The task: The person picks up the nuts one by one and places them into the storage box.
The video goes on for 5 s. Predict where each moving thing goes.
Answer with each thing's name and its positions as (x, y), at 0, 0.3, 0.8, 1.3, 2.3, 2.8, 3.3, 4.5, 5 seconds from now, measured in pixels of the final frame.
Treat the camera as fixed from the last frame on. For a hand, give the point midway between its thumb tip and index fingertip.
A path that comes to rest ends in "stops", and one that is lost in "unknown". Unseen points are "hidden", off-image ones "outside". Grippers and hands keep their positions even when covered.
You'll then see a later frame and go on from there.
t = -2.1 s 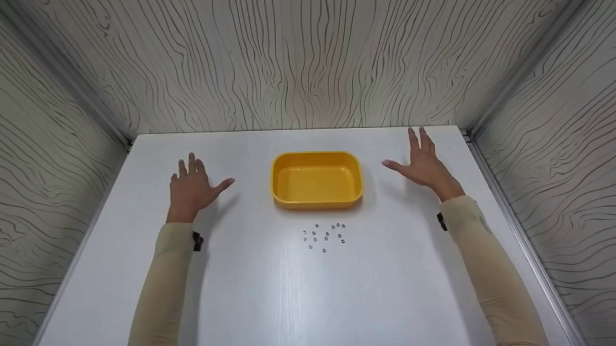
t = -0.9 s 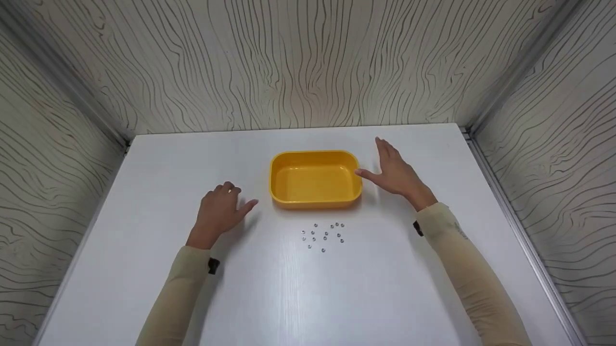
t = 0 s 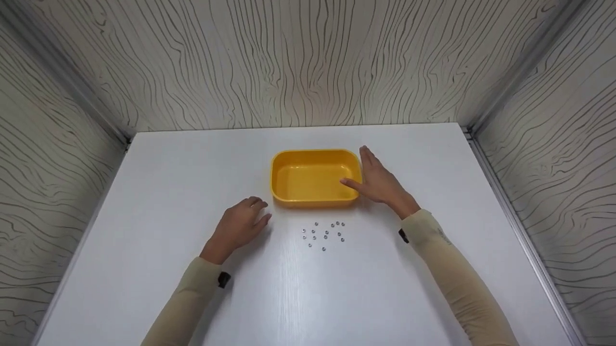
left hand: (276, 219) (286, 226) (299, 232) (307, 239) (306, 241) (306, 241) (305, 244) (310, 224) (308, 214)

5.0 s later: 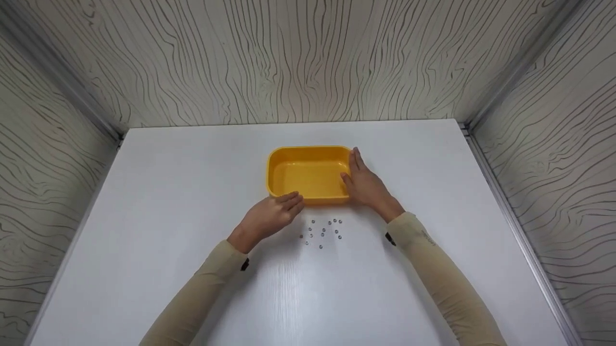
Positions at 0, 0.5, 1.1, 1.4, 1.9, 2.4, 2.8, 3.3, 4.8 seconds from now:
left hand: (305, 212) (306, 198) (307, 184) (306, 177) (310, 176) (308, 173) (309, 174) (308, 174) (317, 190)

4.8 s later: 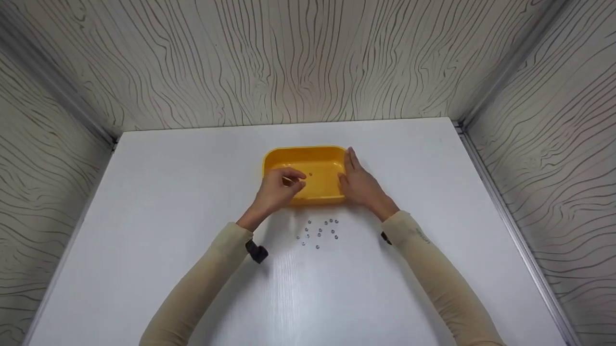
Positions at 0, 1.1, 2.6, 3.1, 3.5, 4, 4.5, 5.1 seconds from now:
left hand: (313, 190) (314, 221) (305, 247) (301, 247) (300, 249) (299, 249) (300, 246) (299, 235)

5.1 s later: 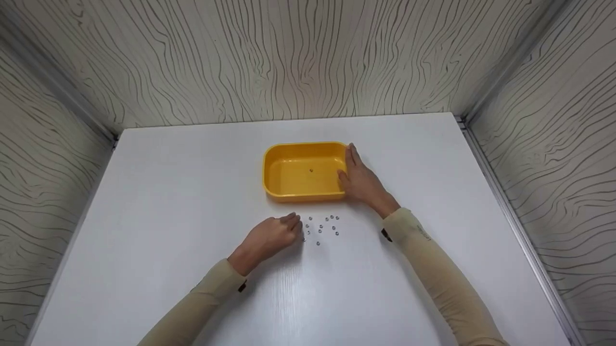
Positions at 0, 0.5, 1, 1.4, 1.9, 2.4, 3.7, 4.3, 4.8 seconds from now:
left hand: (300, 231) (302, 222) (304, 214) (307, 207) (309, 198) (308, 190) (305, 174) stops

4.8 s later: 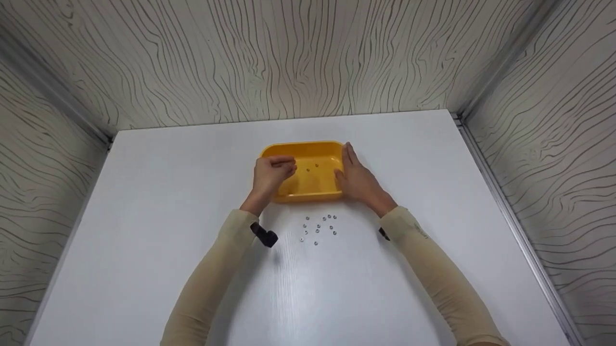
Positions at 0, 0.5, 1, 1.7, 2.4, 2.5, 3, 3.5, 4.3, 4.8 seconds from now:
left hand: (301, 170) (309, 176) (314, 195) (309, 217) (312, 244) (310, 246) (307, 250) (305, 250) (308, 248) (309, 245)

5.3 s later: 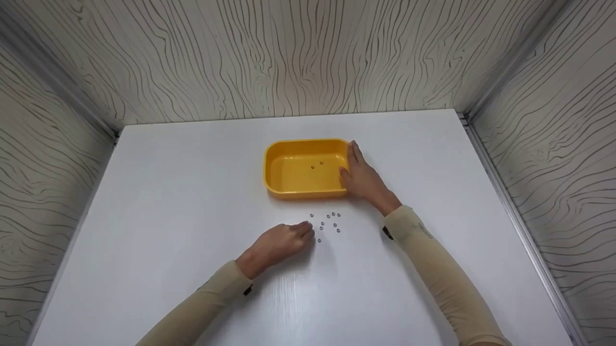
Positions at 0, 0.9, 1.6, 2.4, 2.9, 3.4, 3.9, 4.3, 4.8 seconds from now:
left hand: (313, 240) (322, 229) (326, 213) (320, 190) (314, 179) (311, 172) (306, 169) (307, 170) (316, 195)

